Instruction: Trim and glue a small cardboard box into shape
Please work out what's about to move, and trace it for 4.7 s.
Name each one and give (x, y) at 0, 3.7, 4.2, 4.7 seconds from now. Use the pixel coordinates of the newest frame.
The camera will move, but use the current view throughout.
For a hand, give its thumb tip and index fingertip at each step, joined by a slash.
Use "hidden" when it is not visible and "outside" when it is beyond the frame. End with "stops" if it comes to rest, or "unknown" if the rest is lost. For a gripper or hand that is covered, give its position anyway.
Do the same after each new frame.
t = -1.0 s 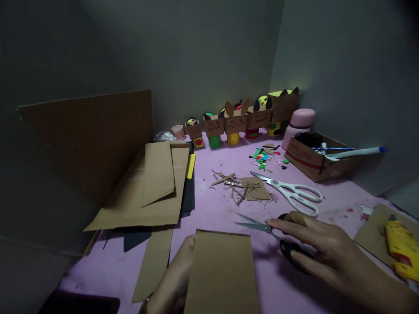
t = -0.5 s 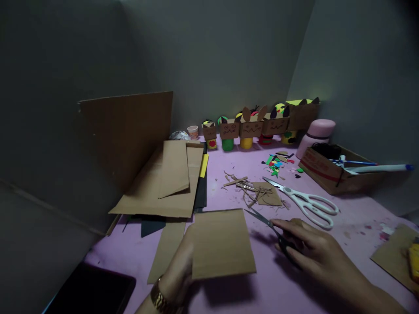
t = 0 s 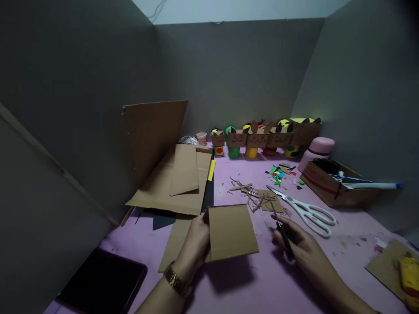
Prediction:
small brown cardboard box: (231, 232) hidden hidden (247, 265)
black-handled scissors: (281, 229) (291, 241) (293, 247) (287, 252)
right hand: (274, 232)/(270, 219) (305, 255)/(282, 230) (313, 258)/(284, 237) (305, 262)/(278, 244)

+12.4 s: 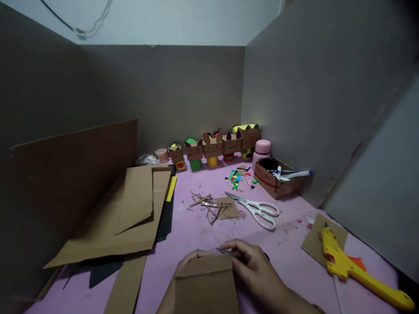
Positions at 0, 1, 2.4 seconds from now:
left hand: (214, 263)/(214, 262) (210, 268)/(205, 243) (204, 255)/(200, 244)
right hand: (226, 259)/(219, 253) (224, 259)/(222, 264) (229, 263)/(219, 265)

